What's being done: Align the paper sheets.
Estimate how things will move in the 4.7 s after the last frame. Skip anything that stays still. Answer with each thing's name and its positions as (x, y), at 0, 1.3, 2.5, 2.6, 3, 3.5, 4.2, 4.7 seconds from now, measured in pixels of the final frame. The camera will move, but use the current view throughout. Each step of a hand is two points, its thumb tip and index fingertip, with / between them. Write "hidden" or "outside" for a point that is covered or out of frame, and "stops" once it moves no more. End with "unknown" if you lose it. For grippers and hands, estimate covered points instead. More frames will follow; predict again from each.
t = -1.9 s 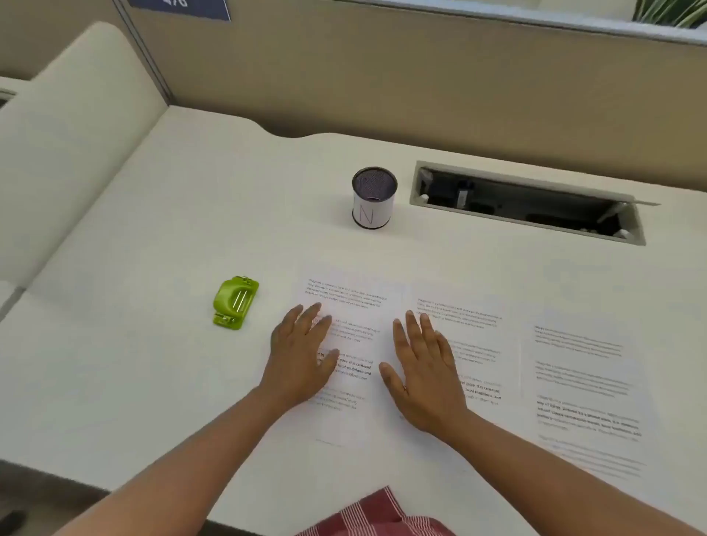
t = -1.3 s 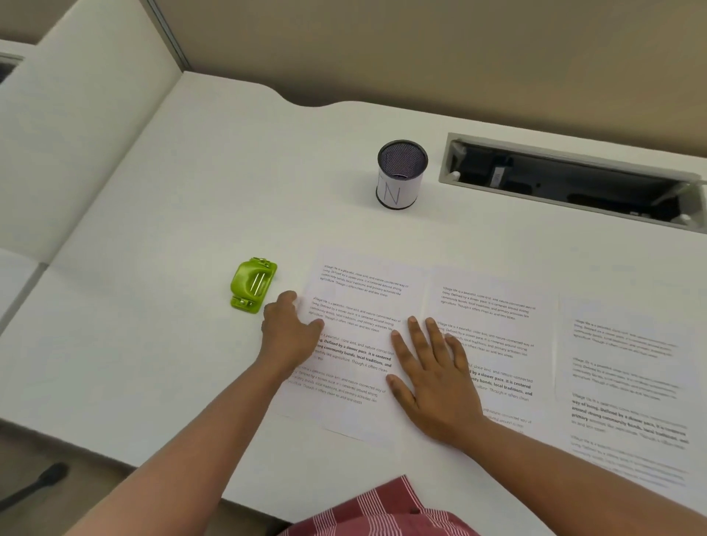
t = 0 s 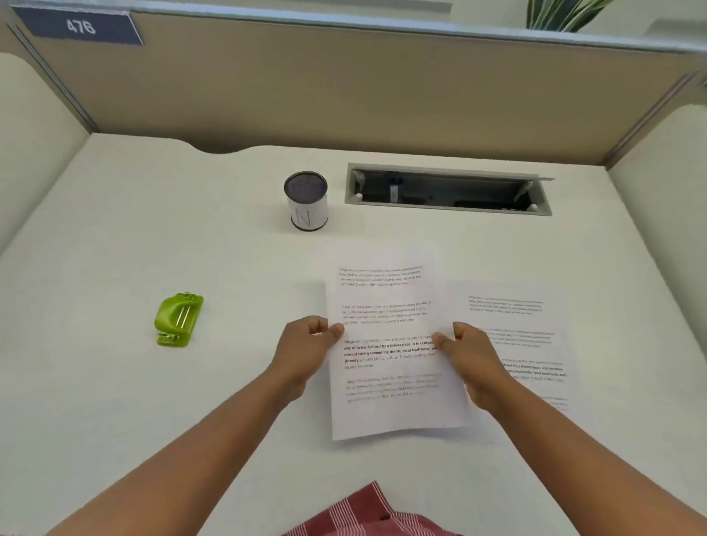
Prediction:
printed paper sheet: (391, 343) (349, 298) (382, 331) (384, 330) (385, 350) (391, 360) (355, 350) (338, 326)
printed paper sheet: hidden (445, 315) (381, 330) (382, 328) (383, 348) (387, 358) (351, 347) (340, 323)
printed paper sheet: (521, 351) (521, 351) (521, 351) (521, 351) (521, 351) (512, 363) (498, 336) (433, 313)
left hand: (343, 328)/(339, 338) (328, 270)/(326, 275) (339, 295)/(330, 285) (344, 302)/(341, 292) (349, 328)/(357, 318) (360, 336)/(367, 327) (321, 327)/(329, 317) (313, 310)/(327, 296)
right hand: (436, 338)/(437, 345) (488, 323)/(478, 313) (436, 329)/(424, 318) (436, 337)/(427, 320) (485, 345)/(488, 333) (550, 388)/(582, 392) (547, 357)/(538, 355) (498, 323)/(481, 330)

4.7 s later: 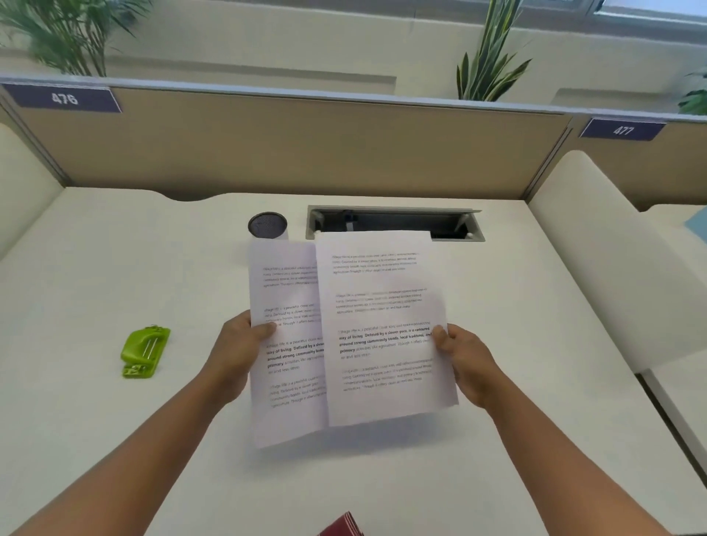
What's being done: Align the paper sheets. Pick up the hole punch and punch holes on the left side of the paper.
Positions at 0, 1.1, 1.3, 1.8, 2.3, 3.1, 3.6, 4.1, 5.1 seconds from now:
printed paper sheet: (382, 326) (317, 283) (318, 295) (315, 325) (312, 328) (316, 326) (306, 312) (289, 293) (307, 320)
left hand: (271, 328)/(283, 314) (283, 294)/(289, 283) (285, 307)/(291, 293) (284, 338)/(298, 316) (282, 343)/(300, 318) (290, 346)/(306, 325) (286, 322)/(292, 316) (286, 319)/(283, 303) (251, 329)/(261, 308)
right hand: (434, 327)/(421, 335) (379, 320)/(378, 301) (376, 332)/(373, 310) (368, 344)/(361, 323) (369, 345)/(356, 325) (370, 350)/(356, 326) (378, 340)/(368, 328) (359, 345)/(359, 322) (391, 335)/(384, 325)

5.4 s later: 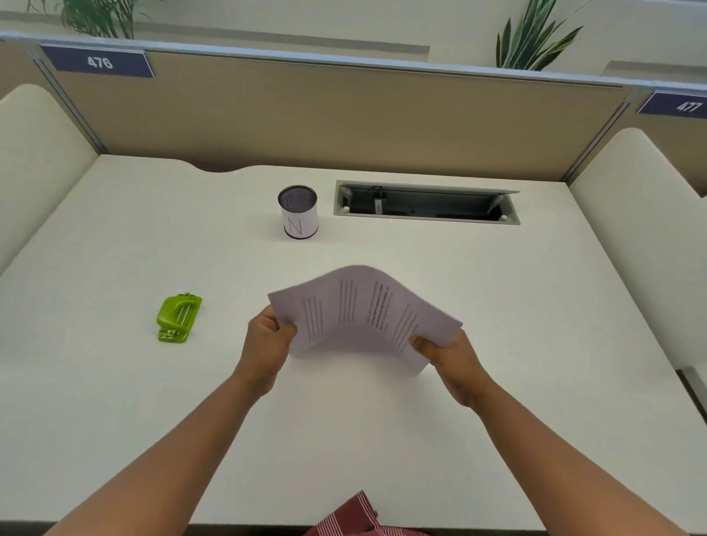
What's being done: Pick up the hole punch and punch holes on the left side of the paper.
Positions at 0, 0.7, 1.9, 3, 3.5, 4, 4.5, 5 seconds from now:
printed paper sheet: (360, 304) (357, 309) (355, 306) (365, 284) (365, 300) (372, 288) (357, 286) (369, 288)
left hand: (293, 329)/(306, 309) (292, 345)/(310, 323) (291, 260)/(312, 271) (318, 295)/(324, 275) (312, 314)/(331, 295) (323, 295)/(333, 285) (317, 254)/(336, 260) (309, 276)/(262, 235)
right hand: (412, 339)/(407, 320) (411, 348)/(403, 330) (398, 295)/(411, 251) (403, 302)/(397, 287) (398, 321)/(389, 302) (395, 321)/(387, 301) (421, 274)/(428, 248) (436, 289)/(431, 279)

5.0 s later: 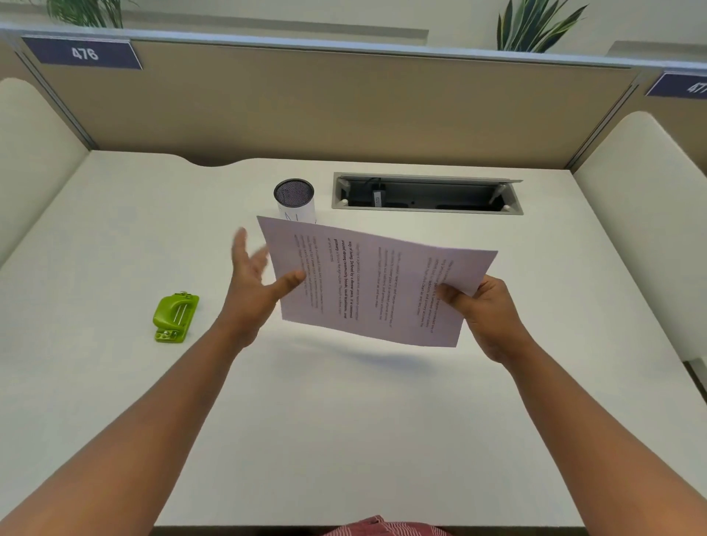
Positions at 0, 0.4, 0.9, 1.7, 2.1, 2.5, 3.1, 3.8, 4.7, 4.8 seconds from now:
printed paper sheet: (369, 285) (363, 281) (363, 294) (360, 272) (374, 264) (369, 286) (376, 280) (333, 309) (370, 267) (368, 271)
left hand: (307, 274)/(257, 232) (288, 298)/(298, 282) (303, 311)/(310, 299) (315, 228)/(333, 231) (328, 281)/(311, 241) (322, 300)/(334, 285) (322, 295)/(334, 290) (339, 265)/(341, 276) (316, 280)/(325, 267) (314, 285)/(323, 270)
right hand: (439, 285)/(433, 275) (427, 305)/(421, 292) (419, 327)/(412, 312) (405, 280)/(390, 268) (417, 287)/(404, 273) (410, 308)/(397, 294) (412, 310)/(400, 297) (376, 292)/(373, 291) (413, 290)/(402, 285) (409, 298)/(400, 289)

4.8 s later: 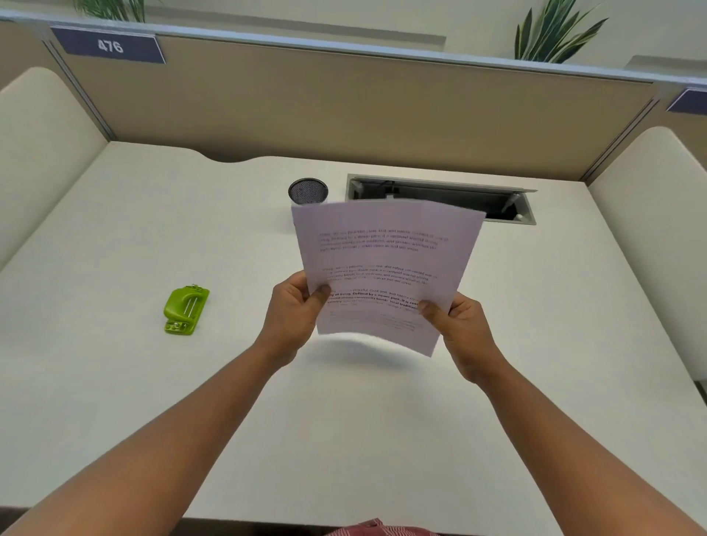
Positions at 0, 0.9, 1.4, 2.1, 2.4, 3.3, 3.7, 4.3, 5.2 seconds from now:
printed paper sheet: (381, 274) (378, 286) (320, 315) (311, 274) (334, 271) (340, 277) (341, 267) (306, 292) (289, 315)
left hand: (326, 285)/(336, 271) (322, 292)/(332, 282) (276, 313)/(279, 306) (264, 288)/(268, 275) (287, 292)/(299, 268) (294, 296)/(305, 277) (292, 277)/(296, 265) (264, 303)/(268, 295) (174, 291)/(169, 306)
right hand: (421, 303)/(412, 293) (406, 307)/(394, 298) (348, 315)/(340, 310) (339, 292)/(331, 288) (363, 289)/(352, 278) (367, 300)/(358, 284) (360, 295)/(350, 279) (329, 295)/(322, 287) (314, 313)/(307, 304)

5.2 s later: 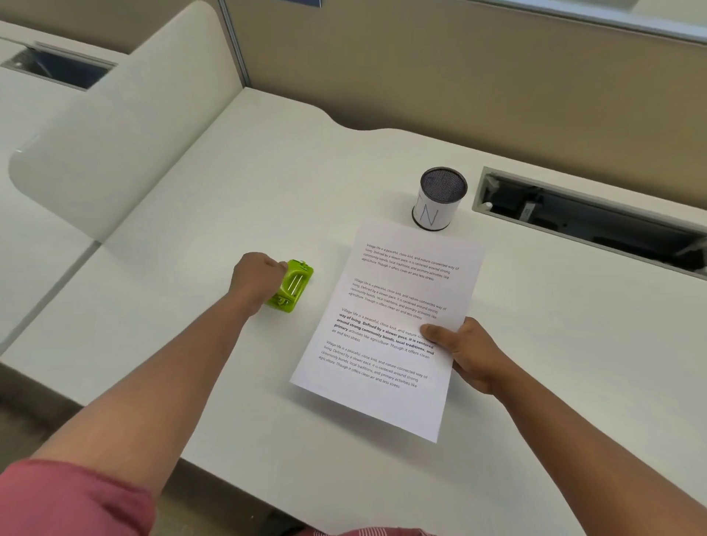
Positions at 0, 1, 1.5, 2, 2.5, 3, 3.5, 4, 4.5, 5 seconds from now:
printed paper sheet: (393, 323) (519, 385) (509, 374) (494, 363) stops
green hole punch: (287, 285) (429, 340) stops
left hand: (282, 263)/(276, 278) (423, 317)/(409, 326) (427, 319)/(415, 328) (427, 319)/(416, 329) (429, 320)/(419, 331) (431, 323)/(419, 331) (436, 323)/(422, 329) (436, 330)/(418, 324) (433, 330)/(409, 322) (432, 328)/(410, 331)
right hand: (422, 331)/(416, 316) (555, 404)/(543, 380) (539, 390)/(529, 371) (526, 376)/(517, 359) stops

